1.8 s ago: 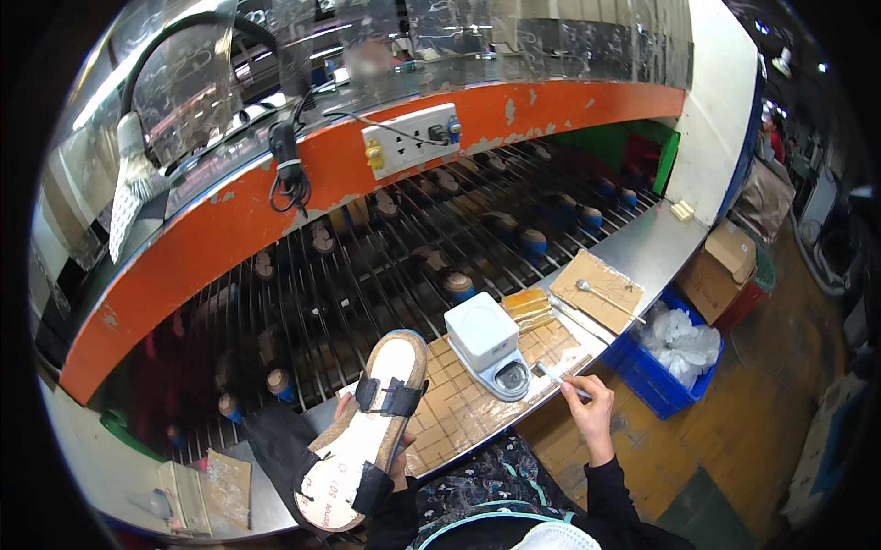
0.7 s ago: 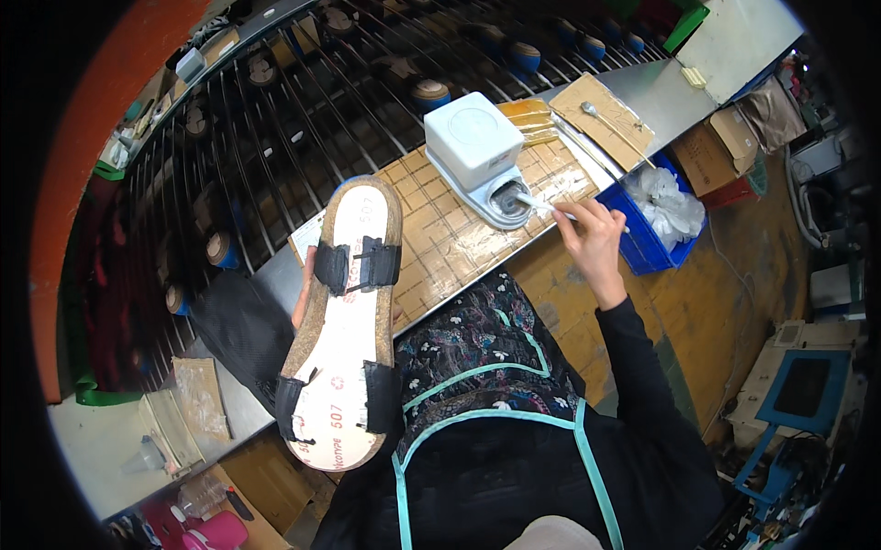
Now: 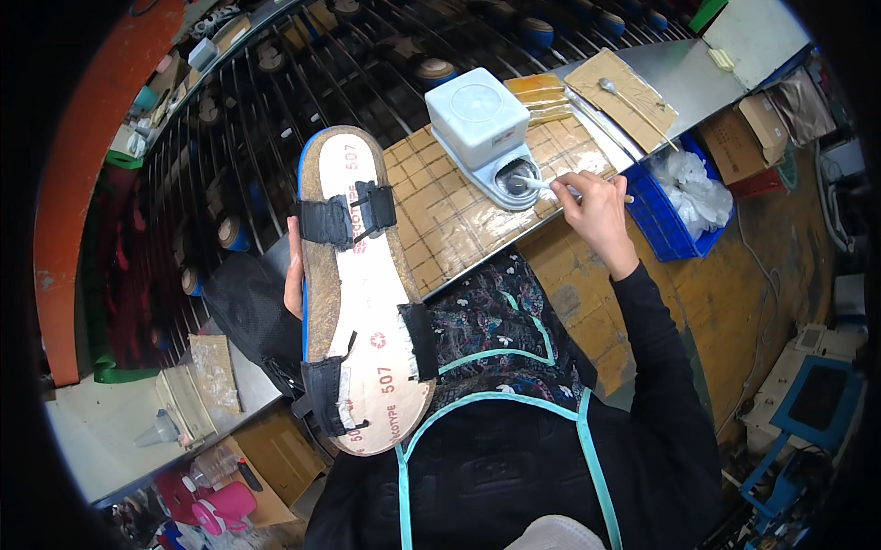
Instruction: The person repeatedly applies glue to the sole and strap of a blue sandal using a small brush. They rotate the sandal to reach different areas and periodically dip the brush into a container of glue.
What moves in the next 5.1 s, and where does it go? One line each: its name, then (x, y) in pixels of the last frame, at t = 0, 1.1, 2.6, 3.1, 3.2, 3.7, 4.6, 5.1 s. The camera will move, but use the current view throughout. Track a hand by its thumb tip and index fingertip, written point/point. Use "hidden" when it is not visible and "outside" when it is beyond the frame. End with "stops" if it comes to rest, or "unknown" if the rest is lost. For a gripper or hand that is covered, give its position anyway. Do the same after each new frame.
black-strapped sandal on blue last: (358, 289) (414, 254) (387, 250) (365, 245) (373, 244) (373, 246) (352, 241) (340, 242)
small white glue brush: (551, 187) (458, 190) (437, 201) (451, 232) (443, 218) (421, 201) (443, 241) (446, 275)
left hand: (284, 263)/(294, 211) (421, 245)/(406, 242) (396, 234)/(375, 227) (380, 229)/(347, 228) (384, 230)/(356, 229) (382, 234)/(367, 232) (361, 220)/(336, 218) (349, 221)/(311, 217)
right hand: (558, 186)/(560, 186) (471, 202)/(468, 182) (461, 205)/(453, 185) (464, 232)/(455, 215) (463, 226)/(455, 208) (454, 211)/(445, 191) (463, 245)/(456, 226) (460, 271)/(456, 251)

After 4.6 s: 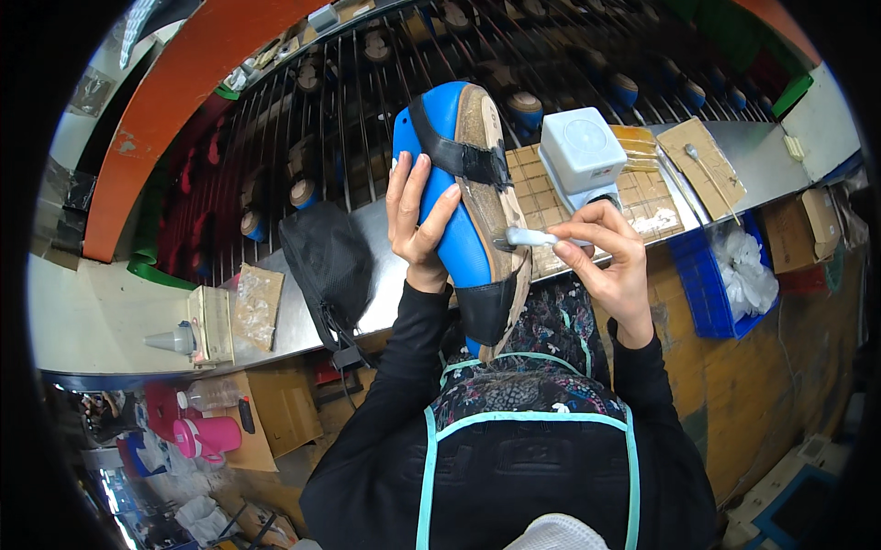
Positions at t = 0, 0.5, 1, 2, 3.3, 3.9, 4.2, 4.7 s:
black-strapped sandal on blue last: (465, 213) (454, 211) (443, 216) (449, 193) (461, 183) (512, 187) (523, 198) (523, 250)
small white glue brush: (540, 239) (535, 268) (521, 266) (531, 245) (539, 233) (551, 188) (547, 187) (551, 226)
left hand: (475, 200)/(462, 188) (464, 197)/(438, 181) (452, 200)/(408, 181) (449, 177)/(420, 150) (448, 183)/(427, 148) (512, 227)/(492, 178) (533, 270)/(524, 217) (536, 320)/(544, 273)
right hand: (555, 247)/(554, 229) (546, 269)/(549, 250) (532, 275)/(527, 261) (541, 255)/(541, 237) (546, 242)/(547, 225) (557, 200)/(554, 180) (554, 198)/(550, 178) (552, 234)/(549, 219)

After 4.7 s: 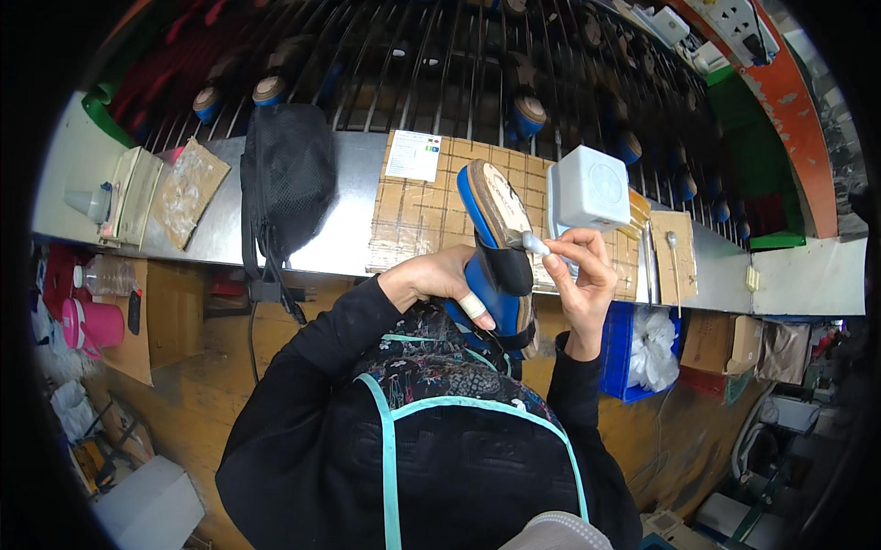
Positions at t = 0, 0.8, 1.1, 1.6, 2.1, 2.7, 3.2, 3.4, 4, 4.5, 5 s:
black-strapped sandal on blue last: (498, 254) (460, 232) (425, 223) (453, 233) (489, 244) (479, 238) (489, 238) (484, 237) (476, 242) (476, 229) (479, 225)
small white glue brush: (545, 250) (592, 277) (588, 269) (574, 267) (534, 238) (531, 204) (554, 220) (527, 256) (526, 230) (516, 262) (530, 256)
left hand: (486, 328)/(505, 284) (409, 221)/(464, 196) (409, 171)/(490, 204) (418, 186)/(461, 207) (474, 235)/(486, 227) (463, 230)/(475, 224) (470, 193)/(499, 203) (470, 198)/(494, 204) (470, 220)/(479, 210) (469, 190)/(484, 200) (479, 192)/(486, 195)
right hand: (542, 258)/(546, 242) (596, 288)/(598, 284) (595, 279)/(598, 276) (579, 273)/(578, 272) (540, 252)/(548, 236) (543, 220)/(551, 203) (557, 240)/(564, 227) (534, 265)/(538, 251) (535, 247)/(545, 230) (523, 271)/(527, 255) (537, 273)/(542, 257)

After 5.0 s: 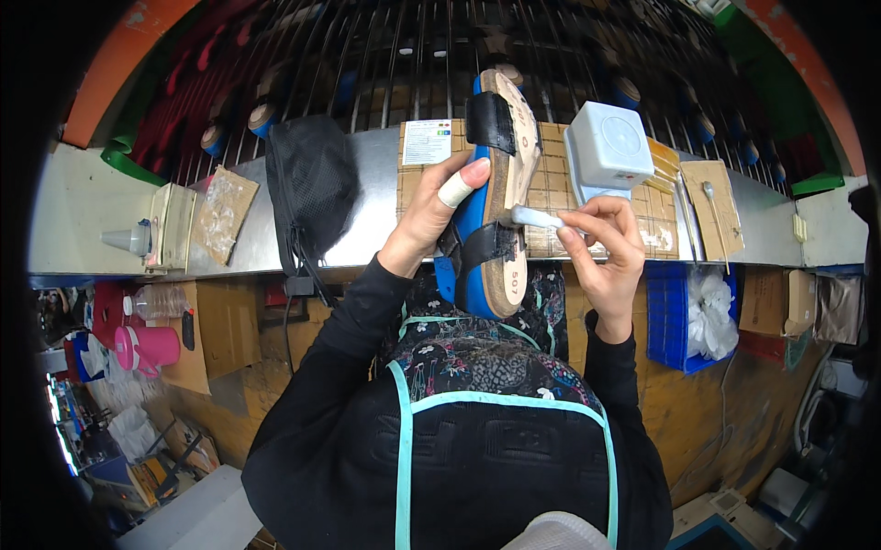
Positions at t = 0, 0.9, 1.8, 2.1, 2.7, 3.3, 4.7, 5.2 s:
black-strapped sandal on blue last: (491, 195) (464, 197) (479, 194) (492, 212) (510, 293) (516, 308) (498, 196) (450, 167)
small white glue brush: (549, 220) (540, 261) (551, 251) (557, 245) (527, 253) (537, 264) (559, 190) (531, 193)
left hand: (479, 161)/(498, 166) (452, 169)/(455, 154) (462, 141)/(482, 146) (484, 150)/(514, 157) (502, 241)/(556, 297) (526, 253)/(574, 329) (469, 168)/(498, 175) (454, 153)/(438, 139)
right hand: (559, 236)/(561, 219) (551, 270)/(552, 254) (556, 257)/(558, 240) (562, 247)/(563, 229) (541, 252)/(535, 236) (559, 258)/(551, 245) (566, 203)/(569, 191) (470, 234)/(518, 218)

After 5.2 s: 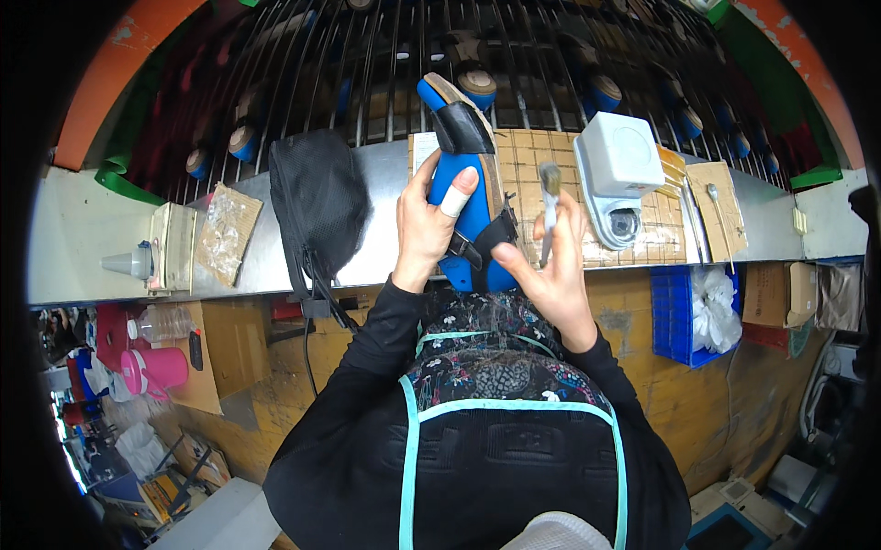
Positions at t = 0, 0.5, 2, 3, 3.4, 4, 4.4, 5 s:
black-strapped sandal on blue last: (468, 186) (477, 193) (350, 85) stops
small white glue brush: (549, 209) (611, 185) (495, 48) (633, 244) (634, 237) (634, 241) (607, 230) (613, 175)
black-strapped sandal on blue last: (474, 70) (474, 70) (473, 68) (509, 190) (506, 196) (618, 218) (613, 218) (567, 223)
left hand: (472, 170)/(450, 153) (454, 178)/(459, 165) (397, 107)/(409, 111) (479, 261)/(385, 136) (411, 179)/(439, 143) (541, 217)/(533, 188) (564, 227)/(567, 208) (544, 227)/(546, 221)
right hand: (490, 252)/(537, 234) (584, 198)/(584, 182) (468, 70)/(496, 64) (636, 250)/(640, 251) (639, 244)/(643, 245) (638, 245)/(638, 242) (612, 243)/(621, 224) (620, 194)/(630, 176)

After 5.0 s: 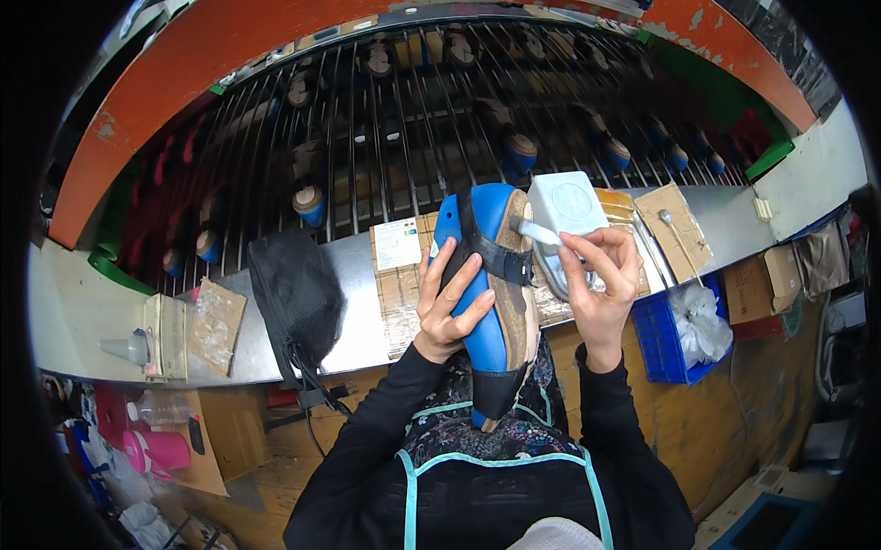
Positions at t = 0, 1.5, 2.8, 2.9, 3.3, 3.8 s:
small white glue brush: (549, 238) (542, 272) (531, 297) (534, 304) (536, 315) (514, 318)
black-strapped sandal on blue last: (493, 302) (482, 285) (462, 268) (463, 267) (466, 267) (444, 259)
left hand: (497, 298)/(493, 294) (487, 279)/(492, 275) (464, 254)/(468, 251) (464, 254)/(469, 249) (463, 251)/(454, 234) (459, 248)/(422, 217)
right hand: (560, 254)/(564, 235) (558, 288)/(561, 268) (544, 307)/(542, 289) (544, 314)/(543, 295) (548, 312)/(550, 294) (523, 327)/(522, 310)

